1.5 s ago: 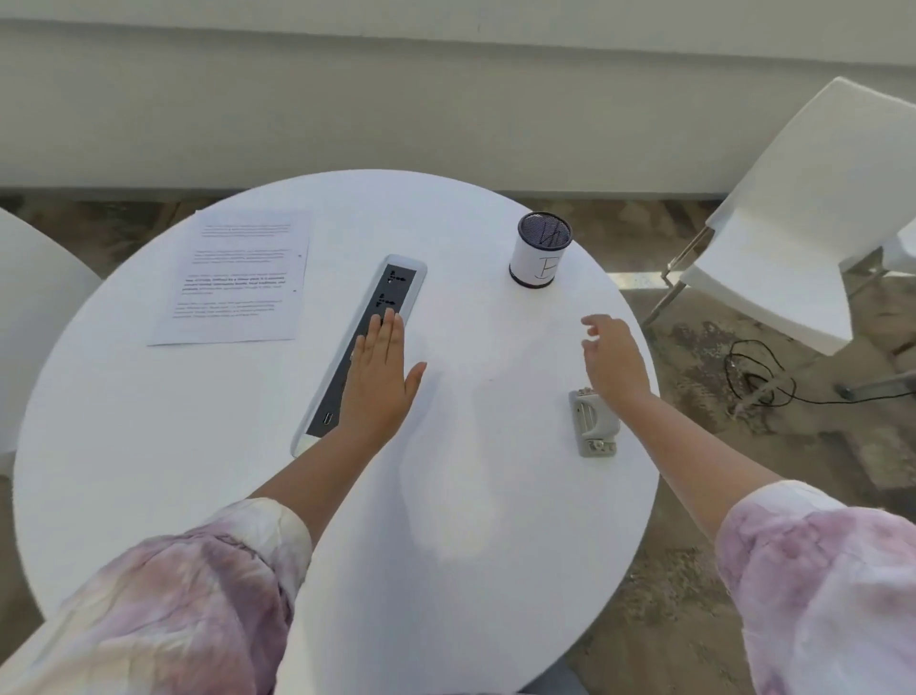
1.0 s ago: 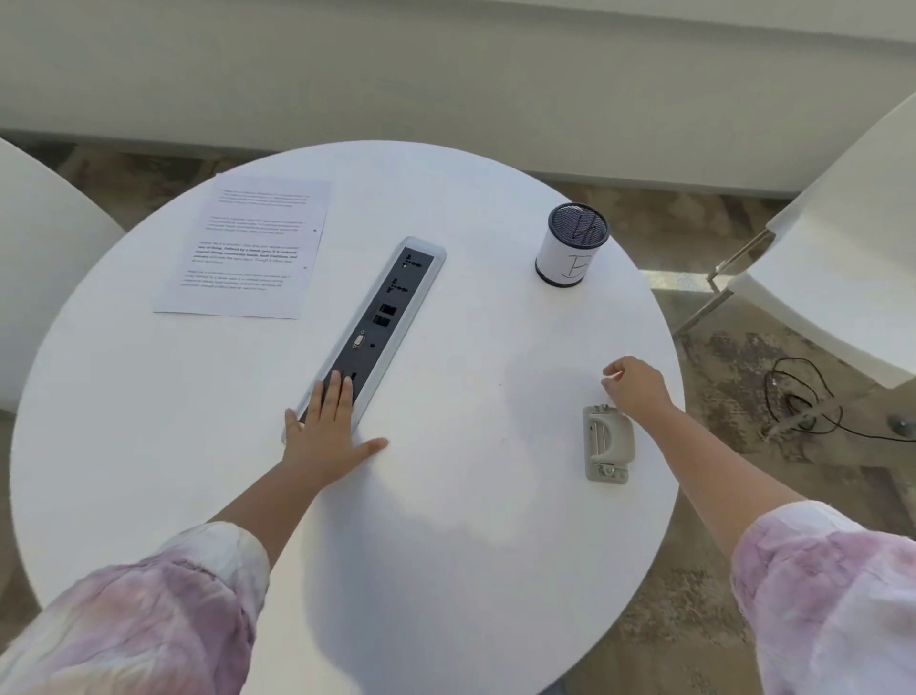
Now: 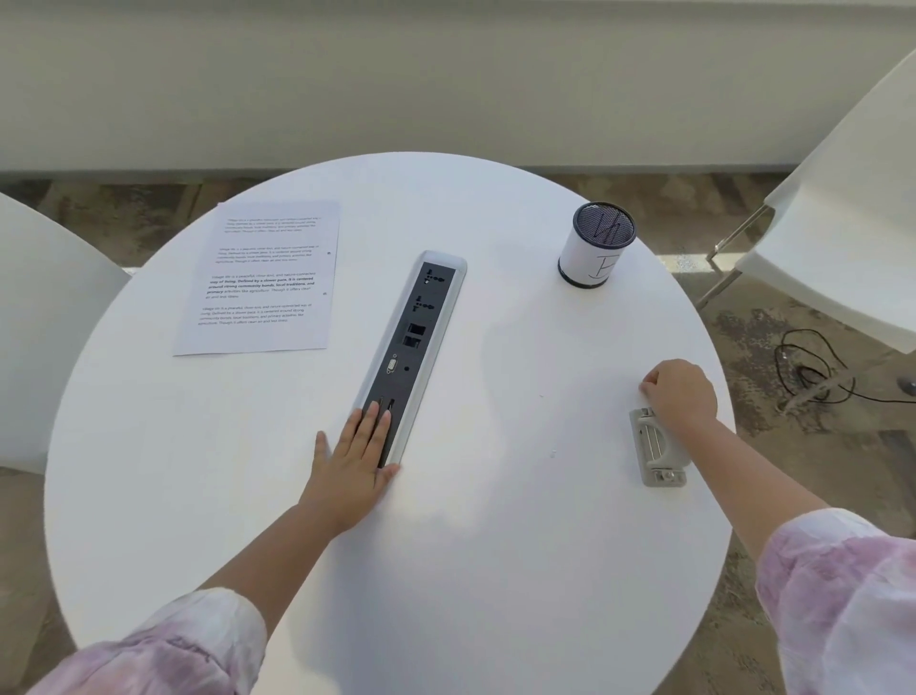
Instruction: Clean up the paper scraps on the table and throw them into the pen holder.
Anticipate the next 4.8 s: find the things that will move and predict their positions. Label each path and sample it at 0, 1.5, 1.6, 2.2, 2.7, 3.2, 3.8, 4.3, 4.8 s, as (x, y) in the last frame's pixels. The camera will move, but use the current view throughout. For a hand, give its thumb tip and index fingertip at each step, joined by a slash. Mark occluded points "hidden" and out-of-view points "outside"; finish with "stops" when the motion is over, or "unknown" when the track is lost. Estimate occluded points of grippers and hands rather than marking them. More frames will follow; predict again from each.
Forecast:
tiny white paper scrap: (641, 390) (631, 380) (635, 378) (630, 387) (624, 393) (641, 292) (604, 214) hidden hidden
left hand: (396, 463)/(375, 409) (393, 453)/(380, 409) (392, 450)/(380, 412) (392, 450)/(378, 420) (401, 454)/(384, 411) (426, 419)/(388, 364) stops
right hand: (651, 386)/(649, 392) (638, 376)/(634, 386) (647, 375)/(636, 384) (642, 385)/(633, 389) (640, 391)/(637, 395) (643, 288)/(635, 299) (604, 209)/(616, 223) (614, 213)/(613, 218) (646, 392)/(638, 385)

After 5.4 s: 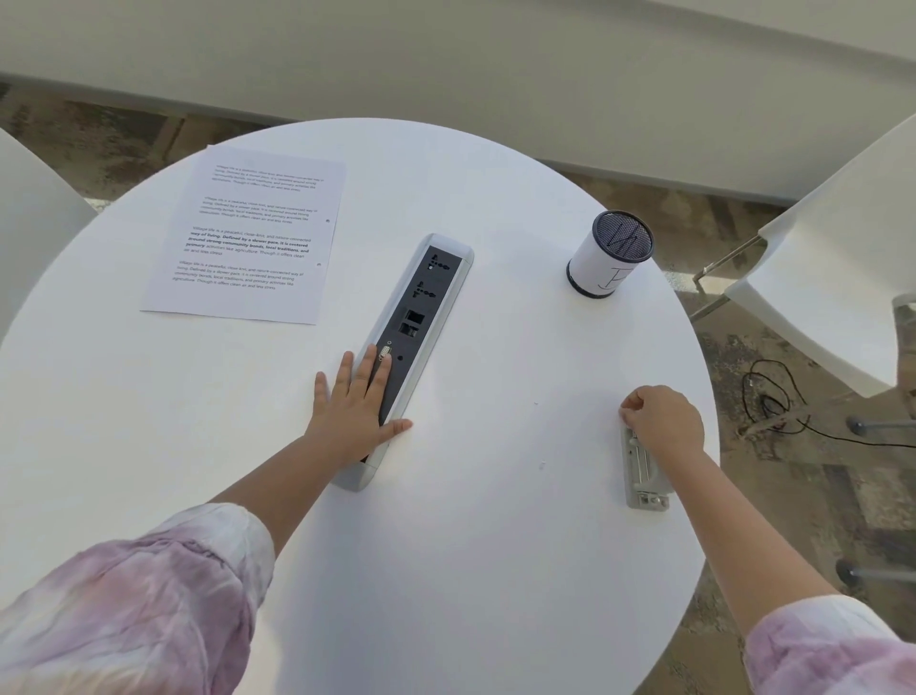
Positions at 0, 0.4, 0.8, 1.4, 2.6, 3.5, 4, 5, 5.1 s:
tiny white paper scrap: (623, 411) (620, 412) (618, 409) (616, 412) (630, 226) hidden hidden hidden hidden
tiny white paper scrap: (541, 466) (541, 466) (541, 466) (541, 466) (541, 466) (541, 466) (541, 466) (551, 412) (555, 410)
right hand: (631, 412)/(625, 418) (632, 411)/(623, 416) (624, 410)/(618, 417) (631, 410)/(626, 416) (629, 219)/(638, 231) (555, 374)/(557, 368) (540, 477)/(544, 463) (555, 412)/(549, 413) (560, 410)/(554, 412)

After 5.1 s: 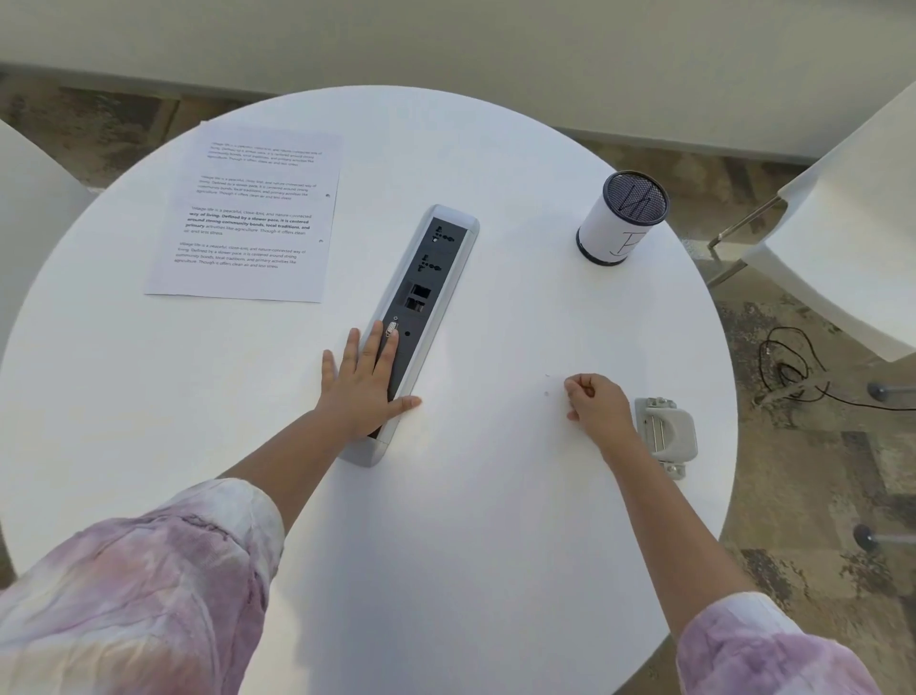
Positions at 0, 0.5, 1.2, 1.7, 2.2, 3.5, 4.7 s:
tiny white paper scrap: (567, 381) (553, 393) (545, 393) (541, 401) (603, 260) hidden hidden
tiny white paper scrap: (548, 375) (548, 375) (548, 375) hidden hidden (565, 371) (566, 385)
right hand: (572, 381)/(566, 383) (577, 408)/(556, 391) (551, 395)/(549, 394) (554, 393)/(554, 395) (613, 262)/(624, 274) (569, 374)/(569, 368) (577, 381)/(578, 386)

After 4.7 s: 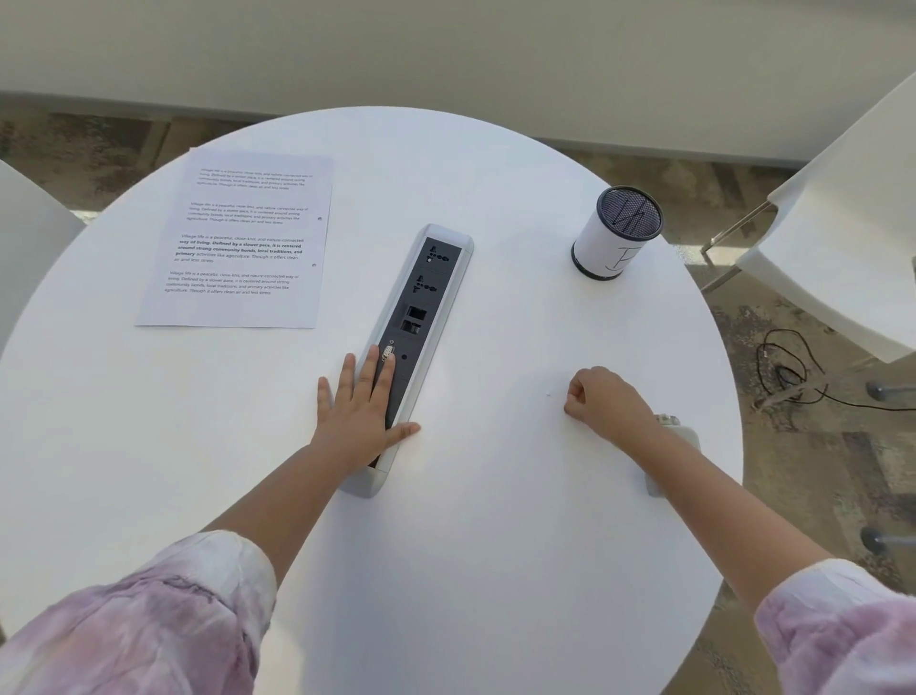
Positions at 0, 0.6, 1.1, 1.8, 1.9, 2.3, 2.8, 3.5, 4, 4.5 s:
tiny white paper scrap: (567, 404) (640, 210) hidden hidden hidden hidden hidden hidden hidden hidden
tiny white paper scrap: (548, 394) (548, 394) (548, 394) (548, 394) (548, 394) (546, 394) (545, 400) (641, 206) hidden hidden
right hand: (578, 400)/(579, 405) (650, 211)/(639, 218) (641, 224)/(641, 245) (581, 364)/(575, 369) (578, 371)/(572, 375) (552, 389)/(555, 388) (557, 390)/(554, 397) (647, 201)/(640, 210) (637, 205)/(630, 210) (525, 329)/(542, 299)

